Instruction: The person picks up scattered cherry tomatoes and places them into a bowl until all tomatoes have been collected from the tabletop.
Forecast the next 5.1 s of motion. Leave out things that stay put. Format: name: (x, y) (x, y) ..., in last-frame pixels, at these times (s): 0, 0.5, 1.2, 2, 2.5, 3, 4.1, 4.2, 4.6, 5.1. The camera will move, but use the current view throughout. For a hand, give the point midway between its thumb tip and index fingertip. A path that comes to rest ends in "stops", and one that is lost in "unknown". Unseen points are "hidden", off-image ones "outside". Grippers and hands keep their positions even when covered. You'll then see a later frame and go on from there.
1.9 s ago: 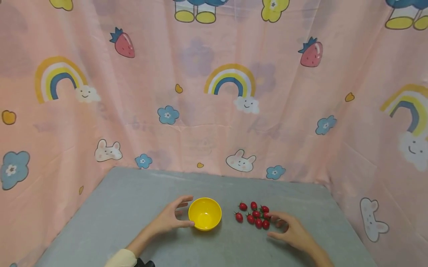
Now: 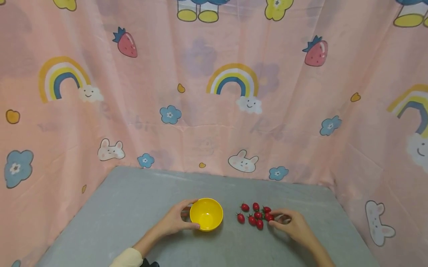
red cherry tomato: (269, 217) (258, 211) (240, 205) (217, 205) (200, 219) stops
right hand: (273, 217) (263, 210) (245, 205) (224, 206) (233, 205) (260, 204) (276, 214) (274, 214) (272, 216) (271, 216)

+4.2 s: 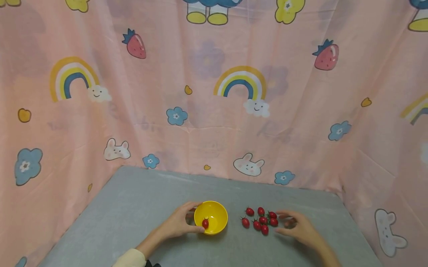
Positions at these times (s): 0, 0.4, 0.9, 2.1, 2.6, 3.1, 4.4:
red cherry tomato: (274, 222) (274, 222) (274, 222) (275, 216) (267, 209) (251, 204) (225, 208)
right hand: (280, 219) (278, 221) (277, 221) (279, 213) (271, 208) (255, 205) (230, 207)

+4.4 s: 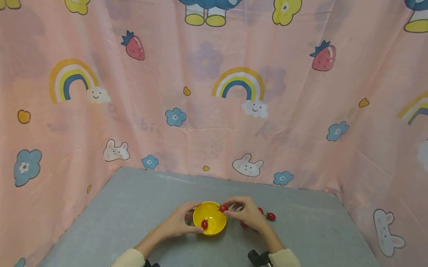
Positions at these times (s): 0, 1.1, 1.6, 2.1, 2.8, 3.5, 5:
red cherry tomato: (223, 208) (212, 227) stops
red cherry tomato: (271, 217) (271, 217) (271, 217) (271, 216) (273, 215) (276, 215) (256, 206)
right hand: (229, 208) (269, 204) (276, 212) (274, 215) (275, 214) (278, 214) (260, 206)

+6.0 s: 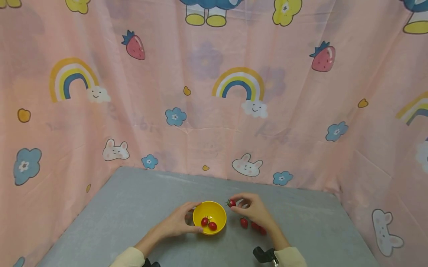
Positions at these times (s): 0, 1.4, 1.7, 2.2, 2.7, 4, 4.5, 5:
red cherry tomato: (232, 203) (210, 217) stops
right hand: (236, 203) (250, 206) (260, 207) (270, 209) (266, 207) (262, 209) (265, 206) (264, 205)

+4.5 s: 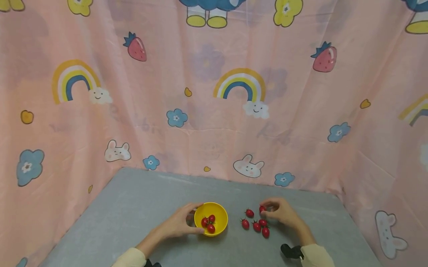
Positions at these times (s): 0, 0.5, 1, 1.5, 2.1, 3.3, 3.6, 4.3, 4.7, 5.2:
red cherry tomato: (262, 209) (261, 207) (253, 205) (240, 204) (227, 204) (216, 221) stops
right hand: (266, 208) (266, 207) (257, 205) (245, 204) (232, 204) (235, 205) (248, 206) (268, 216) stops

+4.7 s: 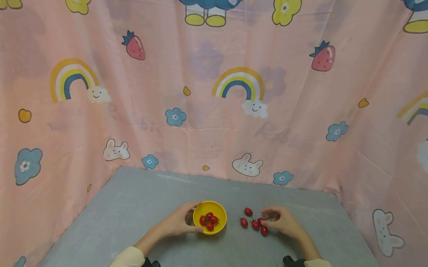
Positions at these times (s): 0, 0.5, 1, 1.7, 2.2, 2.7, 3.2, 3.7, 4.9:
red cherry tomato: (261, 221) (262, 220) (263, 217) (262, 212) (255, 206) (245, 202) (234, 200) (223, 201) (214, 214)
right hand: (267, 216) (266, 217) (267, 215) (266, 211) (260, 206) (250, 202) (238, 199) (229, 200) (236, 204)

